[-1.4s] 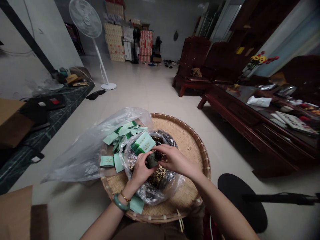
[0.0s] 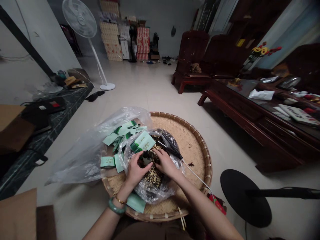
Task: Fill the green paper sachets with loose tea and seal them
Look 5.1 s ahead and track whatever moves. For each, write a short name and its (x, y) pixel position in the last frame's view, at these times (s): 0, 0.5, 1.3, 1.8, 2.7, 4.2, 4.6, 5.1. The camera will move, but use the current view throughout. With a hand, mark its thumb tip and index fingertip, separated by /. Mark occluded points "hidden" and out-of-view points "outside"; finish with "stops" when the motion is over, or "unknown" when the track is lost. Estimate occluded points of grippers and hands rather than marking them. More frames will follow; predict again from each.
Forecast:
green paper sachet: (146, 159) (146, 159) (150, 159) (148, 163) (151, 165) (153, 160) (152, 159) (150, 163)
left hand: (150, 161)/(145, 152) (150, 161)/(146, 152) (154, 162)/(150, 151) (153, 165)/(153, 157) (155, 166)/(156, 161) (157, 165)/(158, 161) (158, 165)/(156, 161) (155, 166)/(156, 160)
right hand: (158, 166)/(151, 151) (160, 162)/(155, 156) (159, 153)/(151, 147) (155, 163)/(153, 164) (158, 161)/(155, 161) (162, 161)/(160, 162) (159, 158)/(159, 159) (160, 161)/(158, 160)

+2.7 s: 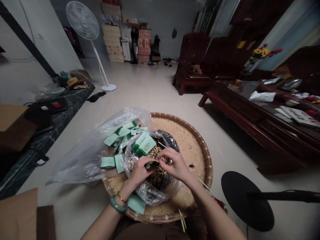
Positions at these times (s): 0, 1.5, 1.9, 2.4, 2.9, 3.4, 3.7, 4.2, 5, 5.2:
left hand: (156, 167)/(156, 162) (158, 166)/(159, 162) (159, 166)/(157, 162) (156, 167)/(157, 161) (161, 173)/(159, 163) (158, 169)/(156, 149) (156, 163)/(156, 154) stops
right hand: (159, 162)/(156, 162) (163, 161)/(161, 163) (160, 159)/(160, 160) (161, 162)/(159, 161) (156, 163)/(157, 161) (156, 166)/(160, 172) (157, 162)/(155, 167) (157, 160)/(155, 161) (161, 154)/(157, 154) (165, 155)/(161, 155)

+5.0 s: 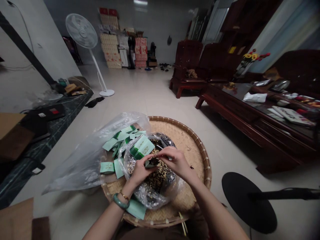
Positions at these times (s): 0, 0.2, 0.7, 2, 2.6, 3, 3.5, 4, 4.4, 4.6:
green paper sachet: (150, 163) (148, 164) (154, 165) (152, 169) (152, 171) (155, 171) (155, 173) (154, 169) (152, 160) (154, 161)
left hand: (157, 166)/(155, 156) (155, 166)/(153, 156) (159, 169)/(158, 160) (147, 171)/(149, 170) (149, 173)/(151, 175) (152, 159)/(150, 151) (157, 162)/(155, 163) (161, 169)/(159, 165) (158, 163)/(155, 158) (159, 165)/(156, 158)
right hand: (160, 156)/(156, 157) (163, 157)/(160, 158) (158, 158)/(157, 160) (155, 173)/(156, 171) (153, 177)/(155, 174) (155, 159)/(155, 156) (155, 159)/(157, 161) (156, 157)/(158, 158) (156, 169)/(157, 155) (157, 169)/(157, 162)

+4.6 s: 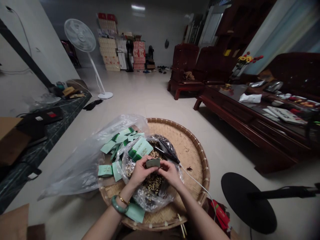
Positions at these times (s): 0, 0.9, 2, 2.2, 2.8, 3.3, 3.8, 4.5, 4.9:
green paper sachet: (153, 163) (156, 166) (161, 158) (163, 159) (159, 162) (163, 156) (172, 159) (159, 164) (155, 167)
handful of loose tea: hidden hidden hidden hidden hidden (151, 170) (149, 167) (141, 160) (142, 160)
left hand: (157, 167)/(154, 160) (151, 161)/(151, 163) (155, 160)/(157, 164) (161, 166)/(162, 167) (151, 158)/(153, 156) (150, 159)/(150, 158) (147, 157)/(149, 157) (133, 149)/(141, 154) (134, 150)/(144, 156)
right hand: (156, 171)/(155, 164) (162, 166)/(163, 161) (173, 155)/(167, 150) (176, 151)/(166, 152) (159, 164)/(159, 153) (170, 157)/(165, 148) (186, 147)/(175, 150) (170, 153)/(160, 154) (166, 154)/(155, 155)

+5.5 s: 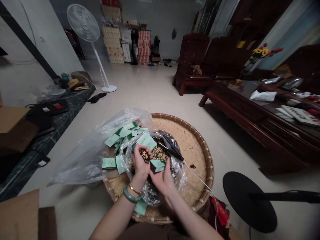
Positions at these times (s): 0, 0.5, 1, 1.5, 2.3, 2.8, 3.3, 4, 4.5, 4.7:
green paper sachet: (158, 165) (156, 174) (152, 177) (156, 166) (157, 164) (159, 163) (158, 161) (154, 161) stops
handful of loose tea: (145, 155) (143, 157) (140, 157) (143, 155) (151, 150) (151, 150) (150, 151) (148, 150) (149, 151) hidden
left hand: (139, 143)/(145, 149) (140, 145)/(142, 150) (136, 145)/(139, 150) (141, 143)/(142, 149) (149, 137)/(152, 143) unknown
right hand: (166, 158)/(157, 154) (165, 172)/(156, 171) (154, 174)/(146, 171) (158, 170)/(153, 163) (158, 160)/(155, 163) (159, 158)/(156, 160) (158, 157)/(156, 159) (155, 156)/(152, 158) (153, 157)/(150, 158) (153, 158)/(149, 159)

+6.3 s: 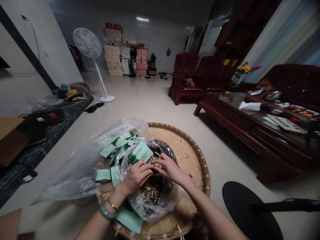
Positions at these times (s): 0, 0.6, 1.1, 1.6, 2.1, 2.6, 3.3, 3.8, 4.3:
green paper sachet: (154, 171) (156, 173) (149, 166) (144, 166) (148, 166) (148, 166) (149, 171) (148, 174) (148, 173)
left hand: (150, 173)/(154, 175) (151, 174)/(154, 175) (144, 165)/(147, 164) (138, 167)/(141, 165) (145, 169)/(148, 171) (146, 170)/(149, 171) (149, 171)/(149, 157) (154, 179)/(155, 173) unknown
right hand: (154, 167)/(152, 164) (161, 169)/(153, 171) (158, 166)/(154, 164) (152, 178)/(148, 171) (159, 167)/(155, 166) (151, 166)/(148, 163) (152, 166)/(152, 166) (161, 162)/(159, 159) (151, 178)/(149, 174)

